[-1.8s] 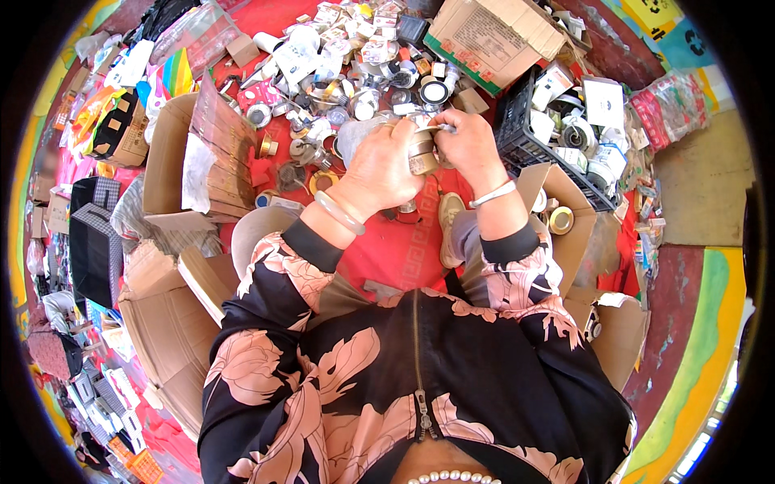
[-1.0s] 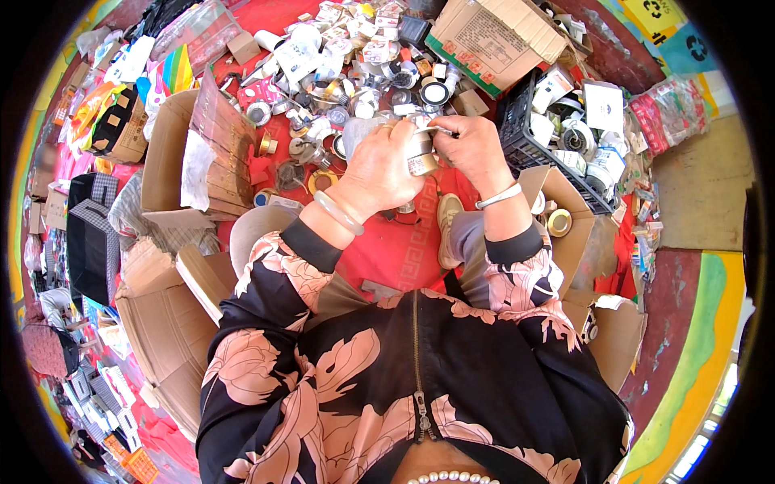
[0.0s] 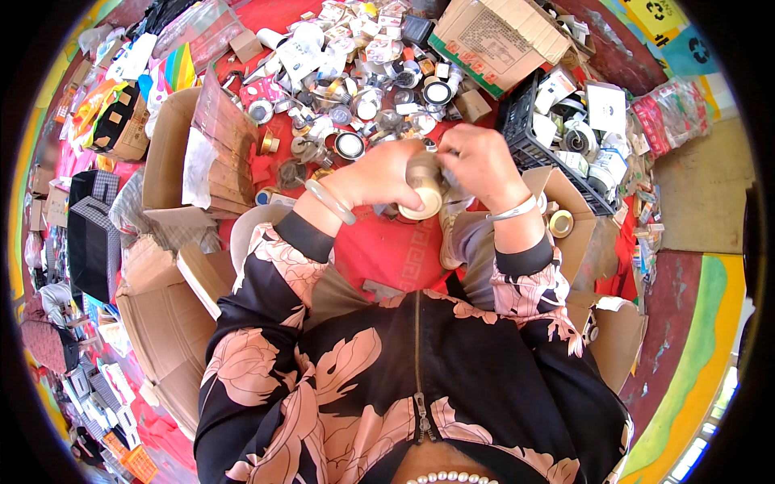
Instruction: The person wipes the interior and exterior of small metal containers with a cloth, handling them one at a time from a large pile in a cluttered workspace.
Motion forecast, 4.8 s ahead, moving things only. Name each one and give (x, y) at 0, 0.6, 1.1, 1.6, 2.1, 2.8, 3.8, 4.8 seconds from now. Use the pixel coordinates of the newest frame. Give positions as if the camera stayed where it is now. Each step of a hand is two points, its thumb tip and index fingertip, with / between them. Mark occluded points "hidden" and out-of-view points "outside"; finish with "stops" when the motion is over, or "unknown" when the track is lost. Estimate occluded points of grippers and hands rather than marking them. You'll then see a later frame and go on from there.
round metal container with white face: (421, 184) (410, 137) (411, 158) (415, 177) (418, 111) (424, 174) (417, 135) (427, 124)
off-white wiping cloth: (446, 173) (521, 128) (419, 132) (421, 137) (450, 143) (448, 165) (462, 162) (469, 153)
left hand: (415, 202)/(424, 164) (406, 151)/(405, 116) (413, 178)/(404, 136) (413, 198)/(422, 147) (411, 127)/(398, 92) (427, 195)/(418, 143) (417, 154)/(408, 110) (424, 158)/(413, 101)
right hand: (443, 154)/(446, 150) (578, 106)/(577, 99) (429, 144)/(421, 129) (427, 149)/(425, 143) (462, 107)/(458, 103) (433, 142)/(430, 138) (455, 139)/(456, 143) (466, 122)/(458, 124)

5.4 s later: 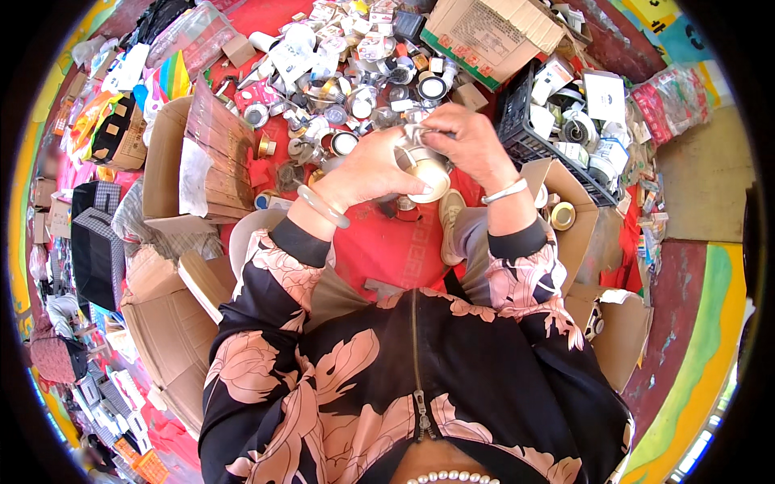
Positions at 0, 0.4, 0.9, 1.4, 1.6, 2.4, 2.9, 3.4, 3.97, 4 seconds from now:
round metal container with white face: (421, 167) (416, 167) (417, 167) (416, 152) (408, 152) (433, 132) (424, 105) (382, 118) (393, 127) (393, 127)
off-white wiping cloth: (417, 131) (459, 170) (433, 161) (463, 151) (419, 152) (476, 162) (455, 154) (480, 125) (408, 82) (409, 80)
gray knit cloth: hidden hidden (342, 163) (340, 152) (339, 147) (365, 106) (399, 175) hidden hidden hidden
left hand: (420, 188)/(420, 145) (417, 195)/(412, 151) (420, 190)/(414, 143) (414, 175)/(402, 134) (412, 165)/(401, 133) (405, 161)/(420, 136) (348, 96)/(398, 89) (339, 98)/(384, 85) (367, 94)/(405, 85) (366, 95)/(404, 86)
right hand: (431, 137)/(427, 124) (438, 151)/(432, 141) (411, 152)/(415, 143) (452, 132)/(444, 122) (419, 139)/(419, 136) (469, 111)/(455, 116) (466, 106)/(453, 98) (500, 97)/(495, 78) (403, 126)/(411, 79) (400, 130)/(405, 83)

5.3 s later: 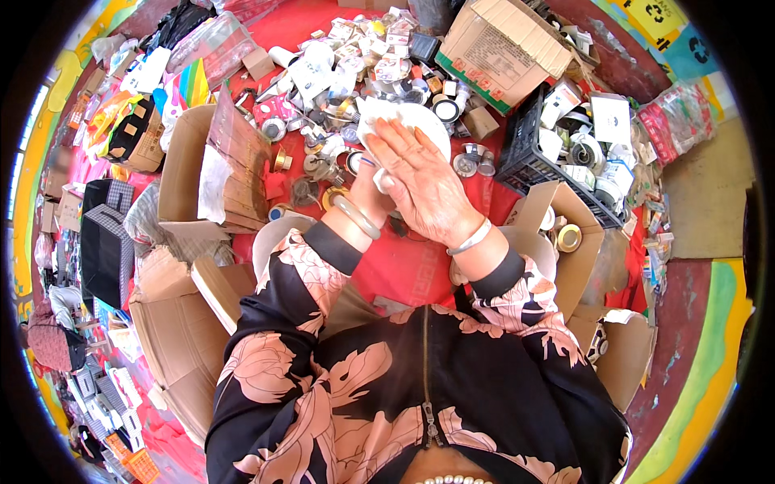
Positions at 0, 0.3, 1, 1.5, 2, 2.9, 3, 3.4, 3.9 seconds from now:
round metal container with white face: (414, 140) (403, 139) (417, 145) (403, 135) (399, 135) (408, 142) (403, 132) (400, 132) (410, 139)
off-white wiping cloth: (378, 126) (414, 124) (431, 109) (433, 100) (427, 113) (430, 118) (427, 168) (409, 184) (387, 187)
left hand: (366, 131)/(406, 119) (370, 113)/(416, 106) (386, 116)/(420, 111) (368, 112)/(406, 98) (366, 103)/(410, 99) (377, 111)/(420, 107) (366, 114)/(417, 107) (363, 110)/(405, 105) (374, 118)/(413, 117)
right hand: (392, 176)/(378, 136) (409, 166)/(412, 126) (417, 144)/(426, 106) (418, 146)/(431, 105) (412, 168)/(413, 124) (410, 168)/(418, 123) (393, 190)/(394, 141) (407, 178)/(414, 132) (393, 188)/(394, 137)

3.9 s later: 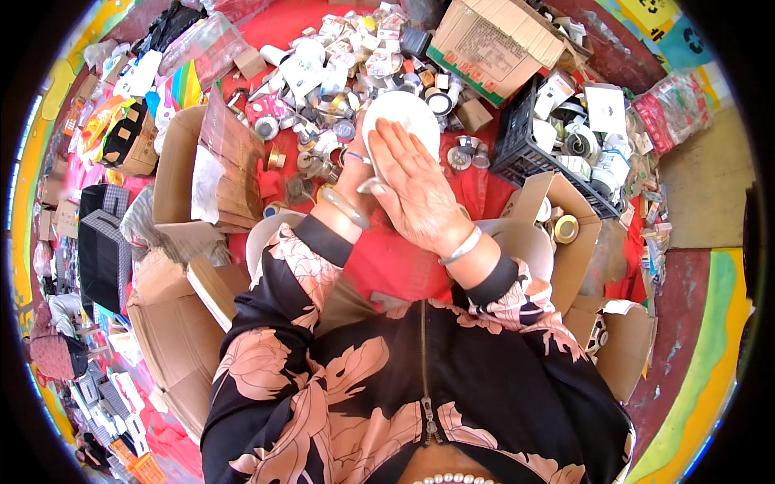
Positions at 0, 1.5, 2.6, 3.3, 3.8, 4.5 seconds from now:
round metal container with white face: (401, 131) (411, 132) (376, 127) (404, 144) (411, 136) (414, 148)
off-white wiping cloth: (378, 179) (384, 116) (525, 147) (436, 118) (352, 176) (417, 113)
gray knit cloth: hidden hidden (436, 165) (434, 197) hidden hidden
left hand: (363, 111)/(403, 108) (366, 127)/(402, 117) (347, 107)/(383, 88) (372, 111)/(416, 100) (372, 116)/(411, 115) (376, 112)/(421, 108)
right hand: (384, 180)/(383, 129) (383, 165)/(391, 115) (548, 151)/(533, 125) (449, 132)/(447, 116) (390, 183)/(376, 173) (432, 135)/(425, 121)

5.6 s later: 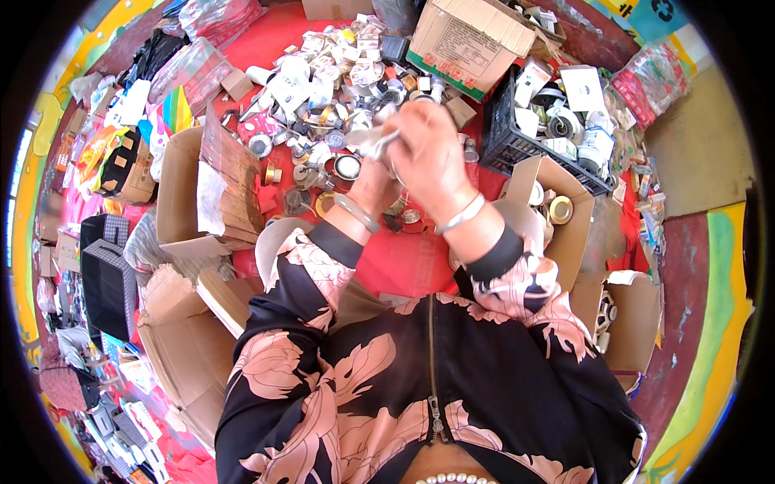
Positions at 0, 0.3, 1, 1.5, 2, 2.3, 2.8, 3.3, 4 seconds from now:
round metal container with white face: (406, 137) (412, 133) (383, 130) (408, 145) (401, 121) (413, 118) (411, 130) (417, 121) (439, 126)
off-white wiping cloth: (373, 142) (370, 147) (391, 170) (420, 121) (500, 115) (499, 112) (424, 127) (469, 113) (474, 127)
left hand: (387, 122)/(416, 120) (374, 113)/(417, 117) (350, 105)/(394, 96) (367, 112)/(411, 109) (373, 108)/(401, 101) (415, 124)/(401, 102) (429, 150)/(398, 109) (430, 147)/(391, 106) (442, 156)/(409, 105)
right hand: (400, 147)/(395, 132) (397, 156)/(395, 141) (417, 170)/(409, 158) (430, 123)/(426, 117) (512, 129)/(510, 113) (509, 116)/(508, 107) (437, 141)/(429, 129) (478, 123)/(486, 111) (474, 130)/(471, 123)

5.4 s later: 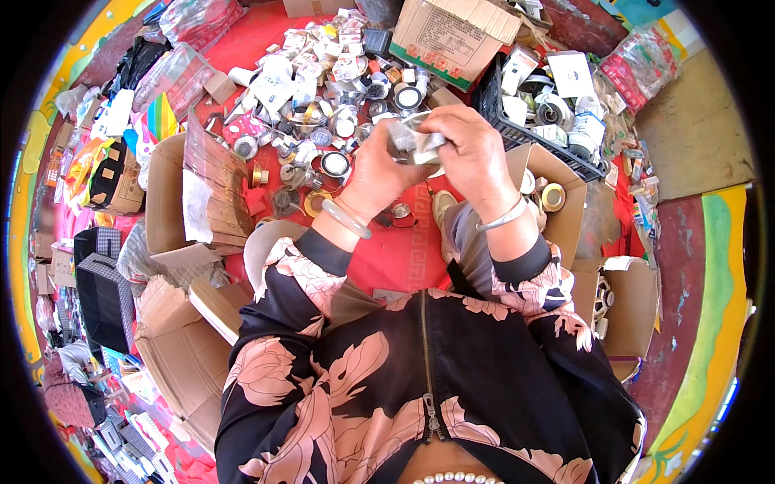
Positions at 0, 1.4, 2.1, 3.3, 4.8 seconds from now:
round metal container with white face: (409, 138) (422, 142) (406, 127) (438, 179) (420, 149)
off-white wiping cloth: (424, 142) (457, 134) (475, 134) (420, 139) (469, 146)
left hand: (437, 169)/(411, 131) (428, 169)/(407, 126) (412, 153)/(390, 114) (437, 194)/(431, 146) (418, 172)/(408, 131)
right hand: (446, 143)/(427, 130) (464, 139)/(457, 134) (486, 136)/(484, 126) (450, 147)/(437, 139) (482, 153)/(477, 142)

